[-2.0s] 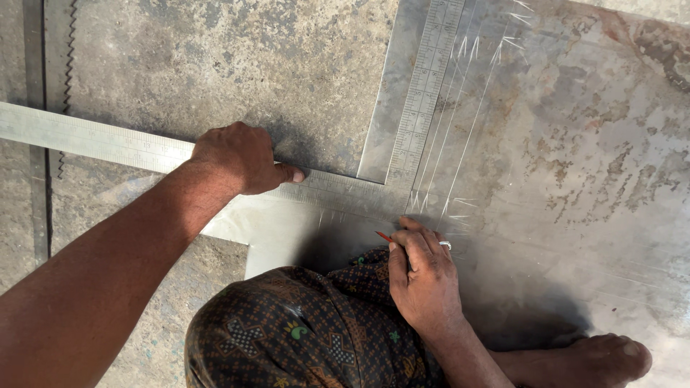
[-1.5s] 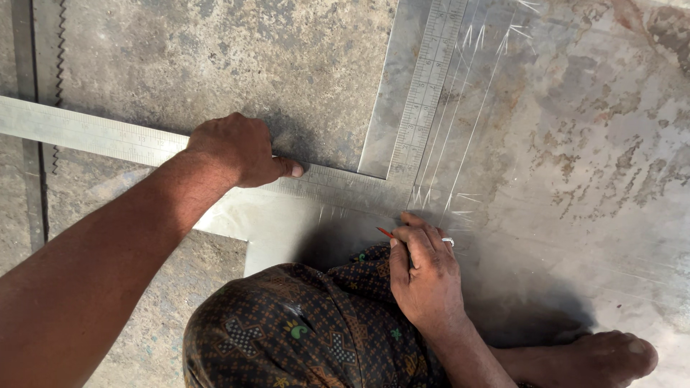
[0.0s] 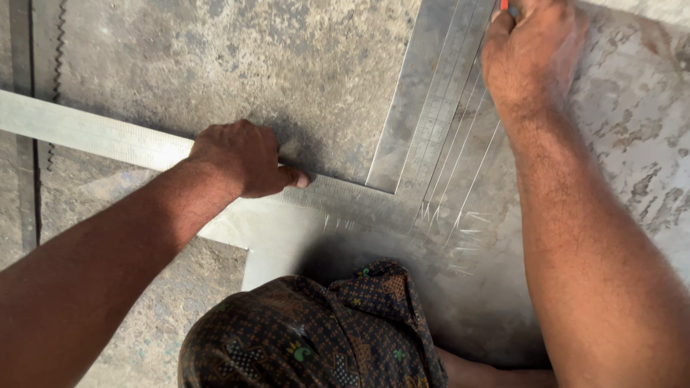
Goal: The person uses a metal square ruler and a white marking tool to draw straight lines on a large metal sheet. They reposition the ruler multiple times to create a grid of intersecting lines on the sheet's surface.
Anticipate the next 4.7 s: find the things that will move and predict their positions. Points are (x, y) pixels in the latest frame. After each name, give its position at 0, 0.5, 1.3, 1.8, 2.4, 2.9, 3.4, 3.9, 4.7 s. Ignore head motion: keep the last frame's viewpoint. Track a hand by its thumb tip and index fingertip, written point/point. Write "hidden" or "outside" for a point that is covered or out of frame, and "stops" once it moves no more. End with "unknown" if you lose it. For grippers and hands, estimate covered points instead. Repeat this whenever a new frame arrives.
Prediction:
metal L-shaped square ruler: (320, 193) (320, 192) (324, 191) (330, 189) (344, 198) (335, 290) (272, 282) (277, 236) (252, 174)
flat red scribing tool: (503, 5) (497, 19) (488, 39) (535, 186) outside outside (553, 385) (538, 365) (538, 365)
left hand: (307, 186)/(253, 167) (311, 185)/(250, 166) (309, 181)/(249, 165) (312, 181)/(255, 152) (326, 201)/(268, 180) (259, 331)/(236, 323) (252, 356)/(227, 314) (262, 318)/(226, 286) (250, 242)/(217, 228)
right hand: (507, 14)/(509, 9) (503, 16)/(512, 7) (492, 65)/(485, 62) (420, 286)/(419, 256) outside outside outside/(564, 377) outside outside

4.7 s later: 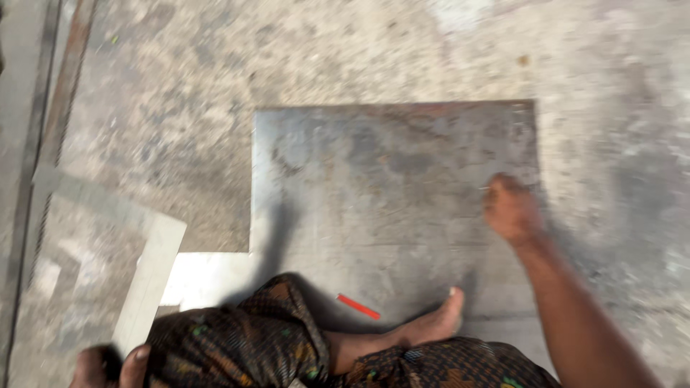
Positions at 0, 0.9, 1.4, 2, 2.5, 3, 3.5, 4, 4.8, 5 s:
metal L-shaped square ruler: (143, 296) (105, 332) (174, 332) (260, 332) (328, 264) (342, 215) (353, 212) (352, 210) (350, 211) (344, 216)
left hand: (143, 346)/(117, 350) (199, 344)/(163, 336) unknown
right hand: (486, 197)/(486, 188) (341, 340)/(328, 326) (344, 330)/(325, 318) (328, 353)/(324, 315) (377, 268)/(359, 234) (411, 215)/(409, 200) (411, 213)/(414, 201) (410, 213)/(415, 199) (416, 198)/(408, 181) (410, 210)/(412, 204)

